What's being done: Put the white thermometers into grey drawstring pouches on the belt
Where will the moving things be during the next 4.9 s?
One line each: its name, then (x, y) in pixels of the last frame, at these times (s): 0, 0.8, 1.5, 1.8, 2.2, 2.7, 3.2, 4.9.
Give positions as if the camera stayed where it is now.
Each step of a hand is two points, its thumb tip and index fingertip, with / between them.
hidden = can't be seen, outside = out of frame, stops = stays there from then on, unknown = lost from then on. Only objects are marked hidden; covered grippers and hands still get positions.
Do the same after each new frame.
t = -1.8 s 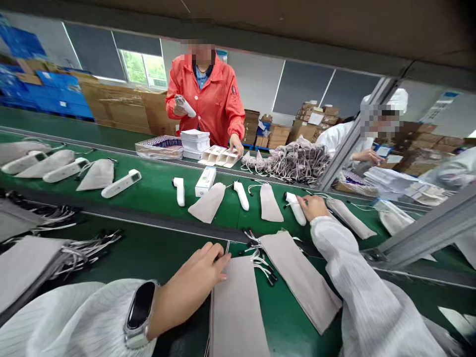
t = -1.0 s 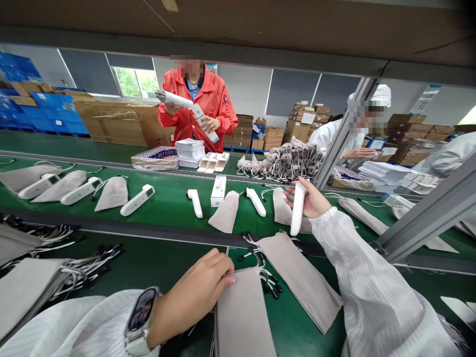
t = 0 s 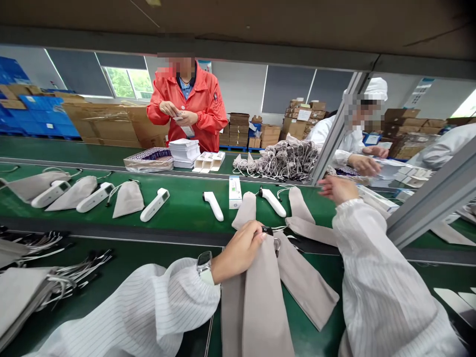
white thermometer: (273, 202) (273, 202) (273, 202) (273, 202) (309, 199) (331, 189) (269, 216) hidden
white thermometer: (213, 205) (213, 205) (213, 205) (213, 205) (213, 205) (213, 205) hidden (315, 205)
grey drawstring pouch: (264, 297) (271, 273) (271, 209) (329, 215) (331, 217) (334, 220) hidden hidden
grey drawstring pouch: (231, 317) (231, 317) (231, 317) (224, 328) (228, 320) (223, 324) (254, 311) hidden
left hand: (264, 232)/(262, 241) (243, 232)/(233, 233) (238, 242)/(240, 230) (220, 315)/(226, 300) (214, 308)/(219, 316) (208, 307)/(210, 310) (252, 269)/(242, 281) (132, 328)/(141, 288)
right hand: (318, 174)/(311, 181) (264, 203)/(271, 219) (269, 221)/(268, 193) (322, 198)/(327, 196) (310, 201)/(310, 199) (331, 177)/(335, 173) (279, 193)/(283, 184) (314, 209)/(314, 204)

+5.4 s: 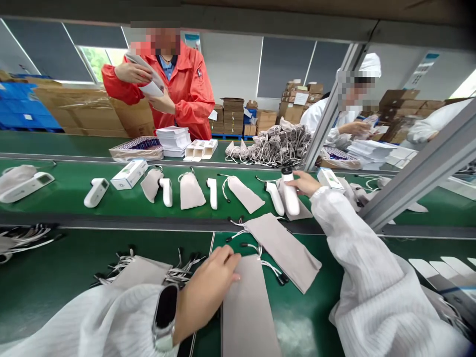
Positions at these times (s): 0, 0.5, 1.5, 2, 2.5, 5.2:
white thermometer: (290, 192) (260, 191) hidden hidden hidden hidden
white thermometer: (274, 196) hidden hidden (312, 191) (303, 165) hidden
grey drawstring pouch: (248, 309) (244, 295) (290, 188) (299, 189) (299, 189) hidden
left hand: (238, 280)/(243, 277) (242, 248)/(234, 259) (250, 303)/(238, 265) (243, 255)/(252, 231) (227, 252)/(236, 245) (225, 237)/(230, 228)
right hand: (285, 184)/(288, 174) (268, 178)/(273, 162) (286, 170)/(298, 166) (314, 195)/(314, 188) (297, 176)/(304, 155) unknown

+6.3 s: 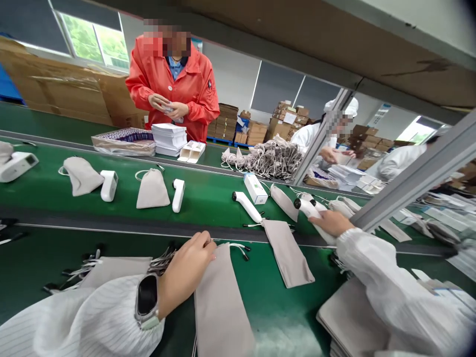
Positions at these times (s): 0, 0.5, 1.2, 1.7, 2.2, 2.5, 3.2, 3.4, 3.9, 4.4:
white thermometer: (314, 215) (297, 239) stops
white thermometer: (247, 206) (247, 206) (263, 208) (250, 208) hidden hidden hidden hidden hidden hidden
white thermometer: (178, 194) (178, 194) (178, 194) (178, 194) (178, 194) (178, 194) (178, 194) (178, 194) (265, 203) (234, 226)
grey drawstring pouch: (221, 305) (215, 311) (220, 310) (207, 304) (193, 298) (239, 288) (346, 218) stops
grey drawstring pouch: hidden hidden hidden hidden hidden (213, 303) (220, 318) (212, 321) (216, 314) (223, 311)
grey drawstring pouch: (288, 252) (288, 256) (283, 309) stops
left hand: (211, 253)/(214, 259) (198, 256)/(210, 261) (213, 255)/(211, 263) unknown
right hand: (308, 219)/(315, 221) (282, 248)/(289, 234) (263, 210)/(267, 208) (254, 200)/(267, 179) (237, 224)/(233, 249) (239, 255)/(225, 229) (227, 251)/(224, 241) (219, 275)/(221, 268) (264, 205)/(268, 196) (240, 215)/(236, 201)

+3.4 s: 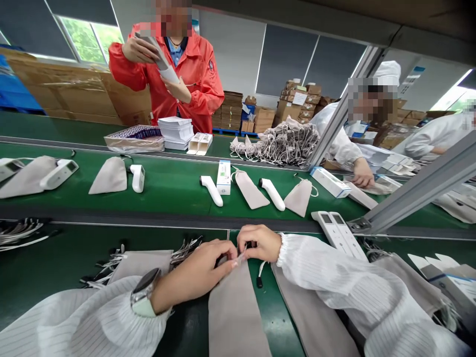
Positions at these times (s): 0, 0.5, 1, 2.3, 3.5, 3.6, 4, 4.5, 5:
white thermometer: (272, 193) (281, 190) (252, 216) hidden hidden hidden hidden hidden hidden
white thermometer: (212, 190) (212, 190) (212, 190) (212, 190) (287, 192) (288, 188) (263, 217) (246, 235) hidden
grey drawstring pouch: (237, 311) (241, 308) (249, 307) (277, 244) (356, 200) (356, 200) (356, 200) (356, 200) hidden
grey drawstring pouch: hidden hidden hidden hidden (234, 319) (235, 322) (229, 320) (235, 301) (274, 290)
left hand: (236, 263)/(233, 268) (246, 270)/(233, 277) (241, 256)/(241, 271) (223, 224)/(194, 252) (228, 274)/(239, 275) (229, 275)/(236, 279) (238, 275)/(214, 295) (245, 234)/(228, 248) (234, 216)/(236, 238)
right hand: (238, 265)/(240, 258) (279, 193)/(283, 182) (257, 203)/(251, 189) (249, 219)/(244, 202) (284, 192)/(286, 184) (285, 182)/(286, 177) (265, 199)/(268, 171) (252, 213)/(229, 234) (261, 217)/(251, 195)

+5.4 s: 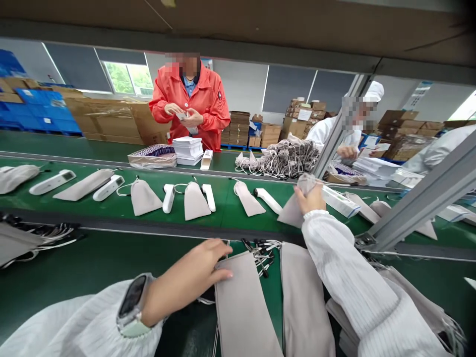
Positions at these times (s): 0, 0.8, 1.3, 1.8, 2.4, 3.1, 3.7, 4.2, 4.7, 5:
white thermometer: (268, 200) (283, 179) (249, 223) hidden hidden hidden hidden hidden hidden hidden
white thermometer: (209, 196) (209, 196) (209, 196) (209, 196) (209, 196) (220, 204) (217, 208) hidden hidden hidden
grey drawstring pouch: (299, 203) (304, 206) (312, 211) (312, 211) (312, 211) (312, 211) (312, 211) (312, 211) hidden hidden
grey drawstring pouch: (244, 305) (247, 314) (247, 303) (236, 271) (276, 237) (311, 206) (311, 206) (311, 206) (311, 206) hidden
grey drawstring pouch: hidden hidden hidden (259, 315) (247, 301) (226, 303) (226, 301) (206, 294) (238, 291) (309, 187)
left hand: (230, 269)/(235, 254) (241, 287)/(236, 297) (243, 253)/(241, 260) (231, 247)/(217, 279) (244, 262)/(245, 259) (244, 272)/(235, 281) (238, 250)/(235, 261) (232, 226)/(233, 236) (236, 230)/(240, 241) (251, 271)/(258, 265)
right hand: (295, 187)/(313, 182) (281, 188)/(278, 182) (247, 218)/(247, 206) (276, 188)/(273, 194) unknown

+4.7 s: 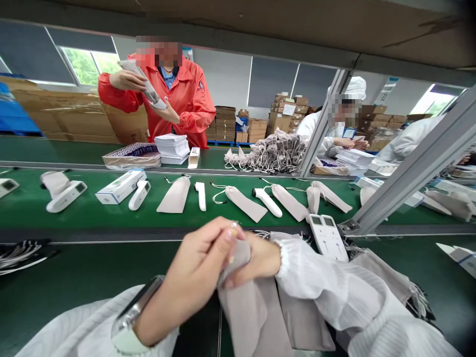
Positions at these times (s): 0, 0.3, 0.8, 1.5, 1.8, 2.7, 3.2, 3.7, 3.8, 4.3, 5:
white thermometer: (268, 201) (268, 201) (278, 200) (243, 218) hidden hidden hidden hidden hidden hidden hidden
white thermometer: (201, 195) (201, 195) (201, 195) (201, 195) (201, 195) (201, 195) (238, 197) (259, 195) (245, 206) hidden hidden
grey drawstring pouch: (242, 296) (303, 181) (318, 206) (318, 206) (318, 206) hidden hidden hidden hidden hidden hidden
grey drawstring pouch: (271, 322) (257, 304) (256, 313) (240, 309) (203, 311) (286, 201) (303, 194) stops
grey drawstring pouch: hidden hidden hidden hidden (234, 328) (243, 292) (241, 292) (240, 286) (237, 284) (228, 282) (276, 192)
left hand: (234, 231)/(239, 241) (251, 268)/(256, 261) (244, 270)/(242, 279) (240, 251)/(236, 262) (224, 227)/(224, 238) (225, 246)/(227, 240) (225, 248)/(223, 255) (237, 241)/(232, 247) (234, 236)/(230, 241) (215, 226)/(221, 239) (219, 254)/(220, 252)
right hand: (231, 264)/(225, 241) (296, 184)/(310, 174) (278, 196)/(279, 189) (250, 203)/(253, 195) (231, 228)/(237, 257) (282, 191)/(291, 182) (257, 188)/(263, 175) (255, 185)/(259, 174) (244, 198)/(244, 196) (238, 240)/(227, 236) (265, 200)/(268, 187)

